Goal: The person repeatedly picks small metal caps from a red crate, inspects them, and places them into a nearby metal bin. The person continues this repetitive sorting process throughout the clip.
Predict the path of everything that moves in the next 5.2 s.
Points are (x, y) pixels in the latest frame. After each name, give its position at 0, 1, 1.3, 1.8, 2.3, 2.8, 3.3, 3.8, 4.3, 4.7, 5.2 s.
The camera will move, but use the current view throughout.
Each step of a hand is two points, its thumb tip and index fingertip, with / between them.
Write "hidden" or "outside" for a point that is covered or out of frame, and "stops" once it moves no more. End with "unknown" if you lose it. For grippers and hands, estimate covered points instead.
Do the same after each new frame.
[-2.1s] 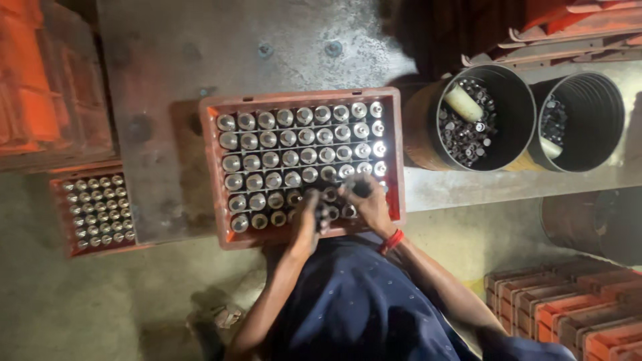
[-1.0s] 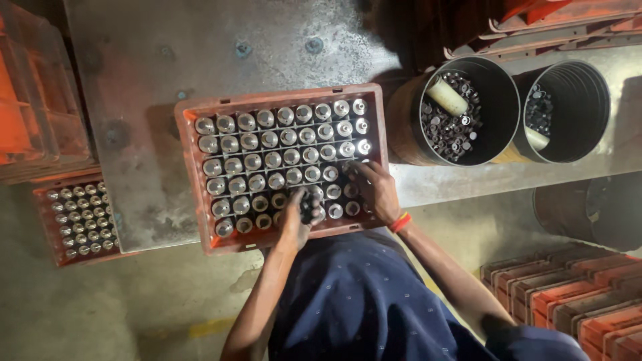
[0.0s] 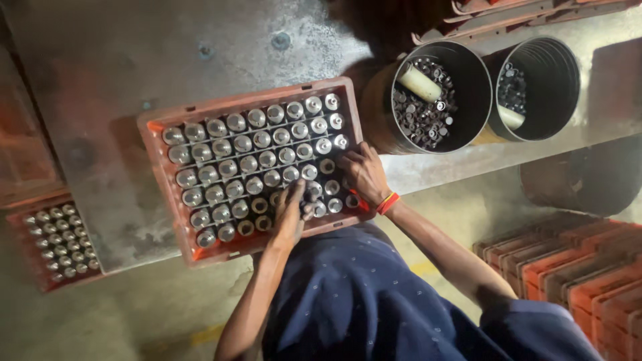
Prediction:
handful of small dark metal caps: (303, 204) (291, 203) (304, 206) (295, 206) (288, 202) (295, 202) (299, 195) (294, 205) (296, 194) (288, 199) (260, 230)
left hand: (301, 180)/(310, 186) (285, 184)/(297, 177) (306, 186)/(310, 187) (292, 185)/(302, 191) (288, 187)/(292, 178) (292, 190)/(290, 181) (307, 193)/(299, 173) (289, 190)/(294, 187) (291, 177)/(301, 174) (285, 186)/(286, 185) (243, 213)/(257, 214)
right hand: (348, 174)/(342, 162) (327, 157)/(327, 141) (329, 182)/(326, 174) (340, 155)/(338, 134) (335, 141)/(327, 129) (316, 166)/(314, 149) (324, 201)/(314, 188) (344, 136)/(335, 119) (322, 143)/(322, 132) (321, 110)/(308, 99) (530, 60)/(533, 71)

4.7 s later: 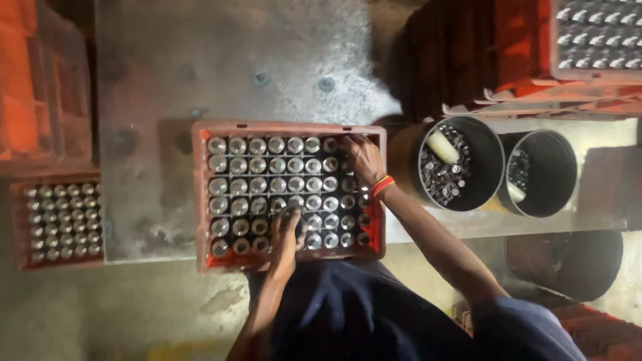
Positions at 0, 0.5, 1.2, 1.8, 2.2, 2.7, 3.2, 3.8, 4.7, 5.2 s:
cream plastic rod: (442, 147) (442, 147) (442, 147) (442, 147) (442, 147) (442, 147) (442, 147) (442, 147) (467, 161) (382, 243)
handful of small dark metal caps: (298, 226) (266, 251) (302, 278) (343, 234) (278, 233) (257, 227) (311, 217) (467, 220) hidden hidden
left hand: (298, 212)/(298, 211) (255, 230)/(266, 235) (296, 262)/(303, 259) (322, 225)/(337, 220) (271, 215)/(283, 216) (250, 211)/(261, 216) (296, 204)/(303, 205) (246, 194)/(237, 192) (208, 174)/(200, 184) (213, 174)/(212, 173)
right hand: (347, 151)/(338, 139) (535, 148)/(536, 157) (533, 139)/(512, 156) (353, 214)/(349, 211) (314, 195)/(317, 184) (362, 147)/(361, 140) (342, 198)/(316, 200) (489, 207)/(482, 202) (461, 163)/(487, 149) (363, 247)/(381, 233)

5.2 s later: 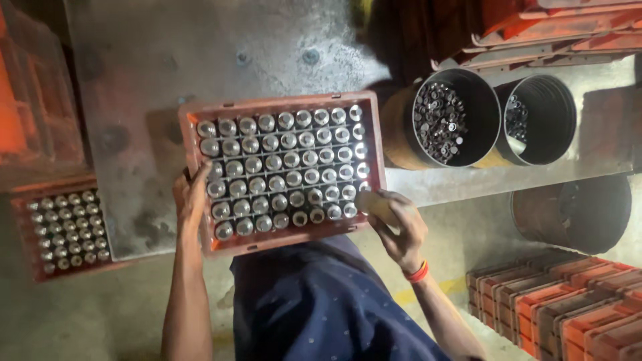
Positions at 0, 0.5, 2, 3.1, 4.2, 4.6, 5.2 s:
cream plastic rod: (383, 208) (381, 197) (385, 114) (362, 90) (322, 149) (346, 144) (329, 191)
left hand: (208, 164)/(207, 164) (206, 158)/(201, 163) (211, 155)/(208, 160) (214, 151)/(210, 160) (220, 147)/(213, 160) stops
right hand: (365, 216)/(381, 200) (372, 207)/(378, 191) (369, 133)/(380, 110) (352, 99)/(362, 74) (331, 148)/(333, 123) (339, 155)/(349, 128) (339, 191)/(339, 170)

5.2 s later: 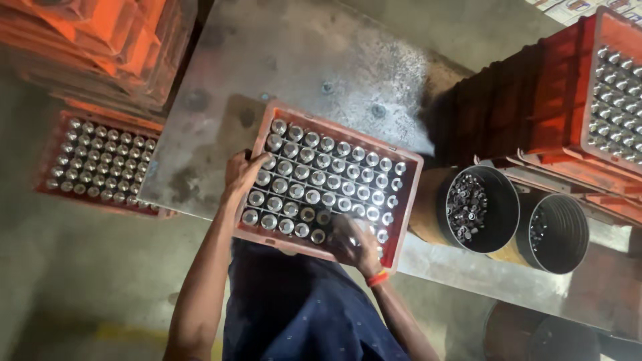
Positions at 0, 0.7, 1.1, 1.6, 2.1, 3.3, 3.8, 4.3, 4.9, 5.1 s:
cream plastic rod: (350, 229) (372, 250) (341, 227) (328, 213) (341, 223) (338, 162) (361, 165) (364, 185) (354, 139) (347, 143)
left hand: (272, 152)/(259, 160) (271, 154)/(259, 161) (274, 152)/(262, 158) (280, 155)/(269, 158) (280, 156)/(268, 160) (279, 157)/(265, 162) (256, 188)/(234, 184) (231, 180)/(210, 173) (240, 191)/(230, 188) (248, 194)/(239, 189)
right hand: (354, 234)/(363, 215) (361, 253)/(372, 241) (336, 242)/(341, 225) (323, 225)/(329, 208) (342, 231)/(351, 212) (339, 169)/(352, 146) (355, 168)/(375, 152) (370, 180)/(379, 167) (342, 148)/(358, 127) (346, 146)/(360, 125)

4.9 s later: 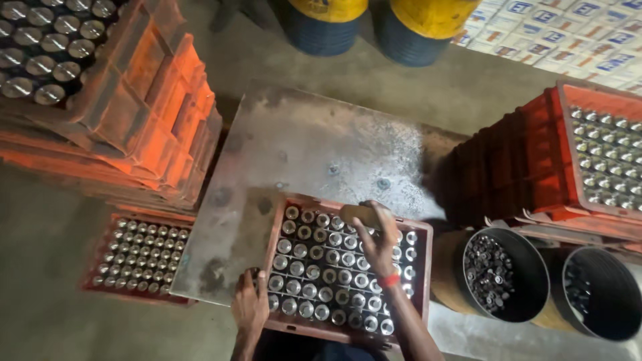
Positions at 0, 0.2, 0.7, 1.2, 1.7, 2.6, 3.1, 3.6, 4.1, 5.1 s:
cream plastic rod: (363, 216) (359, 219) (360, 246) (357, 214) (328, 212) (340, 255) (336, 275) (339, 294) (340, 316) (320, 266)
left hand: (263, 274)/(254, 271) (270, 276)/(262, 272) (272, 276)/(265, 271) (274, 277)/(265, 272) (280, 277)/(273, 272) (278, 275)/(271, 269) (279, 276)/(273, 270) (279, 277)/(273, 272) (277, 277)/(273, 272) (262, 277)/(272, 276)
right hand: (353, 225)/(365, 205) (358, 221)/(368, 201) (363, 249)/(372, 229) (344, 224)/(350, 211) (322, 223)/(329, 204) (336, 258)/(341, 239) (334, 283)/(339, 263) (332, 305)/(337, 287) (332, 334)/(329, 316) (309, 283)/(307, 269)

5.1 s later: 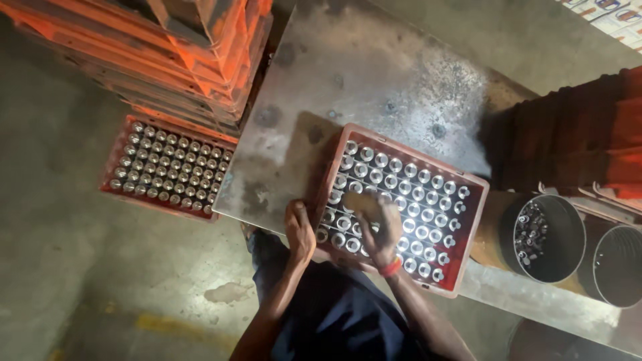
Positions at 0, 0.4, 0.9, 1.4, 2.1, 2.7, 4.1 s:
cream plastic rod: (365, 204) (350, 196) (358, 174) (361, 157) (377, 148) (379, 192) hidden
left hand: (299, 204)/(306, 205) (300, 202)/(306, 201) (304, 205)/(307, 204) (303, 204)/(305, 204) (302, 203)/(303, 204) (296, 205)/(297, 204) (261, 185)/(255, 195)
right hand: (350, 217)/(352, 204) (350, 200)/(360, 181) (357, 176)/(370, 158) (358, 157)/(371, 135) (372, 146)/(386, 125) (370, 200)/(381, 180) (492, 232)/(494, 209)

